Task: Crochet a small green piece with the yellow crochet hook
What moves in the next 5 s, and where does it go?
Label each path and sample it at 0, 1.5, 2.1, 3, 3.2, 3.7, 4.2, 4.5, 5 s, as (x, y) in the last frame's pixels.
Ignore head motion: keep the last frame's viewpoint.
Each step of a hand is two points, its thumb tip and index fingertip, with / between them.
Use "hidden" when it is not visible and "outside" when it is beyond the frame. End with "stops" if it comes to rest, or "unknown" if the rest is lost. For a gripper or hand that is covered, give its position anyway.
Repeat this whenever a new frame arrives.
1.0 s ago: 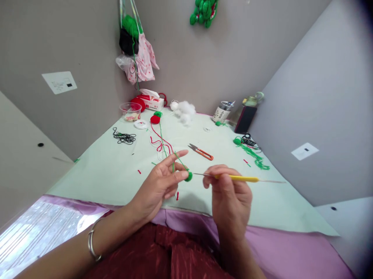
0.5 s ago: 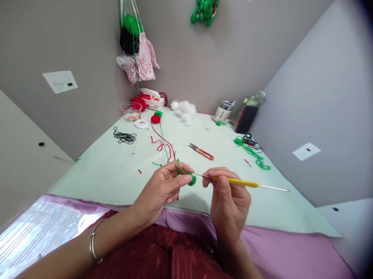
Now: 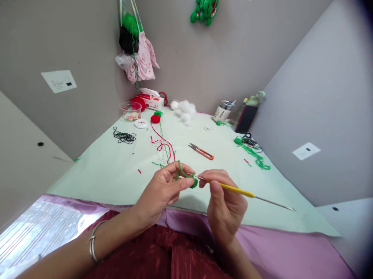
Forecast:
yellow crochet hook: (234, 189) (229, 184) (231, 180) (234, 193) (217, 219) (236, 184) (229, 188) (238, 187) (230, 175)
small green crochet piece: (194, 182) (193, 181) (192, 181) (185, 177) (192, 177) (188, 179) (193, 180) (187, 175) (191, 181)
left hand: (201, 178)/(194, 174) (200, 180)/(196, 161) (196, 178)/(198, 166) (192, 179)/(195, 164) (199, 177)/(196, 158) (193, 176)/(194, 160) (199, 177)/(198, 161) (193, 173)/(196, 164) (192, 178)/(195, 166)
right hand: (211, 180)/(201, 180) (205, 177)/(195, 176) (209, 174)/(201, 173) (208, 184)/(199, 179) (201, 188)/(192, 182) (213, 176)/(203, 176) (202, 179)/(195, 175) (212, 177)/(206, 174) (217, 172)/(205, 174)

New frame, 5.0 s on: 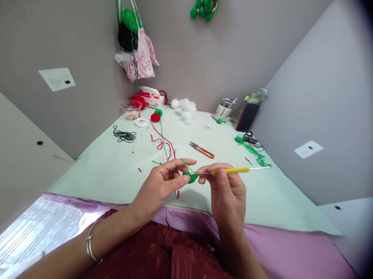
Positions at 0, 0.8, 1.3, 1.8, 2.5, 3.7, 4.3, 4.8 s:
yellow crochet hook: (232, 170) (240, 180) (240, 180) (231, 174) (234, 173) (226, 197) (233, 171) (209, 211)
small green crochet piece: (191, 177) (190, 174) (189, 170) (193, 176) (193, 176) (192, 174) (193, 177) (187, 177)
left hand: (193, 175)/(196, 162) (194, 170)/(193, 156) (193, 168)/(196, 160) (195, 172)/(196, 155) (194, 175)/(198, 162) (201, 173)/(198, 156) (194, 174)/(197, 162) (199, 178)/(194, 156)
right hand: (218, 168)/(206, 170) (219, 173)/(210, 172) (215, 171)/(206, 168) (210, 170)/(200, 171) (214, 170)/(206, 170) (200, 180)/(195, 174) (216, 169)/(206, 170) (195, 186)/(189, 178)

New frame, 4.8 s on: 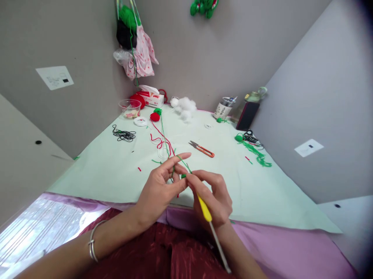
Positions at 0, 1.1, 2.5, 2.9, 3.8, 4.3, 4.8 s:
yellow crochet hook: (206, 211) (231, 172) (232, 179) (233, 187) (234, 177) (242, 187) (231, 191)
left hand: (196, 178)/(192, 155) (191, 173)/(195, 162) (194, 173)/(198, 161) (191, 176)/(194, 161) (192, 175)/(194, 162) (194, 172)/(195, 159) (197, 172)/(199, 165)
right hand: (193, 185)/(186, 178) (214, 169)/(204, 169) (208, 171)/(200, 169) (207, 178)/(198, 175) (216, 175)/(204, 173) (218, 178)/(205, 174) (206, 178)/(198, 174)

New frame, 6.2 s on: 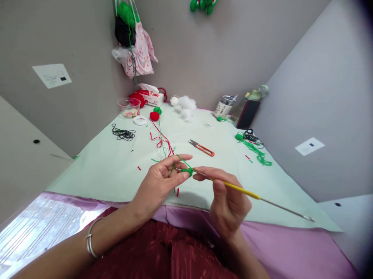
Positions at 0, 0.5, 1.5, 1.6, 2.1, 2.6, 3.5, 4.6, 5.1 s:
yellow crochet hook: (240, 190) (241, 188) (238, 178) (232, 180) (231, 180) (213, 207) (239, 189) (235, 179) (238, 177)
left hand: (192, 171)/(193, 158) (190, 173)/(192, 160) (194, 173)/(197, 160) (196, 175)/(198, 160) (199, 178)/(196, 159) (200, 173)/(200, 161) (192, 173)/(195, 160) (195, 171)/(195, 157) (192, 174)/(195, 161)
right hand: (214, 180)/(204, 173) (213, 179)/(203, 175) (217, 173)/(206, 174) (211, 173)/(201, 173) (209, 173)/(201, 172) (197, 181)/(193, 175) (213, 181)/(203, 175) (212, 171)/(204, 171) (216, 173)/(205, 171)

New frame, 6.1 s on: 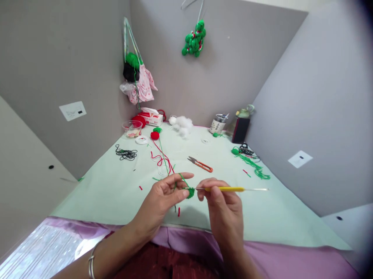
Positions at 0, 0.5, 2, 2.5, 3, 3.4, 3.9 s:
yellow crochet hook: (228, 189) (230, 189) (204, 145) (208, 154) (205, 154) (203, 151) (206, 154)
small green crochet piece: (190, 192) (183, 182) (193, 151) (197, 154) (195, 158) (193, 154) (192, 152)
left hand: (194, 188)/(194, 176) (190, 179)/(190, 170) (195, 149)/(191, 150) (199, 149)/(196, 154) (197, 148)/(193, 154) (195, 149)/(193, 156) (196, 146)/(194, 151)
right hand: (212, 185)/(203, 188) (208, 182)/(199, 180) (195, 141)/(192, 148) (198, 150)/(194, 154) (195, 151)/(193, 155) (193, 150)/(192, 155) (194, 147)/(193, 152)

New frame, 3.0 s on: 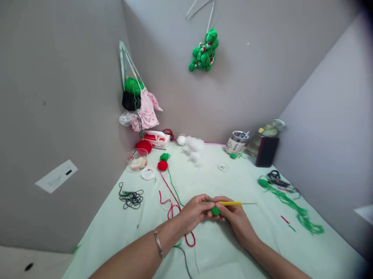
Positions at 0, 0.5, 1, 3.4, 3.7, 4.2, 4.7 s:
yellow crochet hook: (230, 204) (226, 199) (232, 211) (259, 166) (258, 166) (256, 187) (230, 200)
small green crochet piece: (216, 211) (213, 204) (213, 208) (233, 170) (233, 167) (228, 186) (208, 195)
left hand: (220, 202)/(212, 203) (216, 202)/(212, 203) (220, 204)/(215, 204) (175, 166)/(172, 155) (199, 144)/(192, 161) (194, 149)/(199, 176) (210, 193)/(211, 185)
right hand: (215, 201)/(212, 199) (212, 198)/(210, 201) (215, 200)/(212, 201) (239, 160)/(237, 169) (237, 159)/(233, 168) (232, 183)/(229, 187) (209, 192)/(209, 193)

